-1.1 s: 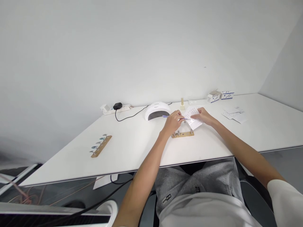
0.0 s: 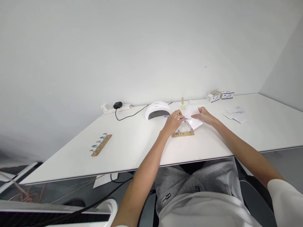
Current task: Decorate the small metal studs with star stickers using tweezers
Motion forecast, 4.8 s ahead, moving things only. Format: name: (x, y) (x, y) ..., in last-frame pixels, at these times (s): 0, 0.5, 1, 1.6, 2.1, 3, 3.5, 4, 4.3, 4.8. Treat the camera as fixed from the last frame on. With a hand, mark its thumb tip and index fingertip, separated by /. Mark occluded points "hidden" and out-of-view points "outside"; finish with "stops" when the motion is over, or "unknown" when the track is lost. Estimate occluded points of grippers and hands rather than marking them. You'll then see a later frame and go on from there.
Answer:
left hand: (185, 118)/(185, 120) (185, 117)/(186, 119) (185, 117)/(186, 119) (183, 114)/(185, 113) (185, 116)/(188, 117) (185, 116)/(187, 118) (185, 116)/(188, 117) (182, 114)/(185, 114) (182, 114)/(182, 116) (183, 114)/(182, 116)
right hand: (192, 117)/(193, 116) (192, 117)/(193, 116) (191, 117)/(194, 117) (192, 116)/(194, 115) (192, 117)/(194, 115) (192, 117)/(194, 116) (193, 117)/(194, 115) (193, 115)/(194, 114) (192, 114)/(192, 111) (191, 111)/(192, 110)

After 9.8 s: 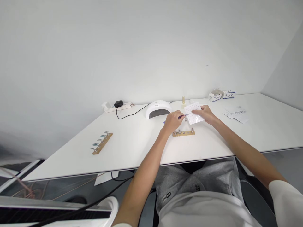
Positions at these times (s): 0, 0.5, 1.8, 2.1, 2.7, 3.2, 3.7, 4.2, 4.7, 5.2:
white star sticker sheet: (194, 113) (194, 113) (199, 122) stops
left hand: (184, 116)/(185, 118) (185, 115)/(185, 118) (189, 122)/(191, 122) stops
right hand: (192, 112)/(192, 112) (192, 112)/(193, 112) (196, 122)/(193, 119) stops

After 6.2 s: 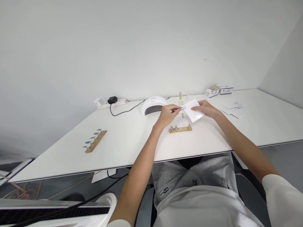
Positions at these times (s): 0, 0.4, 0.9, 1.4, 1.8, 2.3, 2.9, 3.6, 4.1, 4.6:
right hand: (191, 110)/(191, 108) (190, 108)/(190, 105) (190, 109)/(189, 107) (190, 109)/(189, 108) (189, 110)/(189, 108) (189, 110)/(190, 108) (190, 110)/(189, 108) (189, 110)/(190, 108) (189, 109)/(190, 107) (190, 104)/(189, 105)

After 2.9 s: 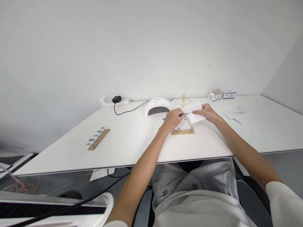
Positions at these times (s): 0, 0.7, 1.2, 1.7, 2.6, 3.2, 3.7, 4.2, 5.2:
white star sticker sheet: (194, 112) (194, 112) (194, 112) (193, 109) (193, 109) (193, 109) (193, 107) (208, 120) (219, 156)
purple tweezers: (179, 115) (179, 115) (177, 114) (177, 112) (177, 112) (177, 113) (175, 110) (172, 115) (184, 154)
left hand: (185, 114)/(185, 117) (185, 114)/(185, 117) (185, 112)/(184, 114) (183, 111)/(184, 111) (183, 111)/(184, 112) (182, 111)/(183, 112) (181, 107)/(182, 106) (179, 112)/(180, 109) (198, 153)/(213, 149)
right hand: (193, 113)/(193, 111) (192, 113)/(193, 111) (193, 112)/(193, 110) (193, 107)/(192, 108) (193, 107)/(192, 108) (194, 106)/(193, 108) (195, 106)/(195, 103) (214, 118)/(211, 115) (226, 154)/(225, 162)

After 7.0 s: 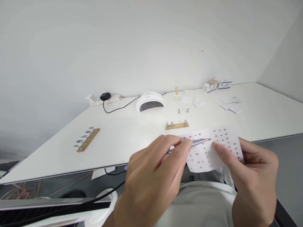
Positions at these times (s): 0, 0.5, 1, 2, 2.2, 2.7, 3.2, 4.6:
left hand: (185, 149)/(196, 146) (182, 146)/(191, 149) (184, 147)/(191, 149) (186, 148)/(194, 145) (179, 146)/(190, 146) (183, 148)/(190, 149) stops
right hand: (218, 145)/(217, 155) (218, 145)/(214, 151) (217, 146)/(216, 156) (216, 145)/(216, 154) (218, 144)/(216, 153) (216, 145)/(214, 150) stops

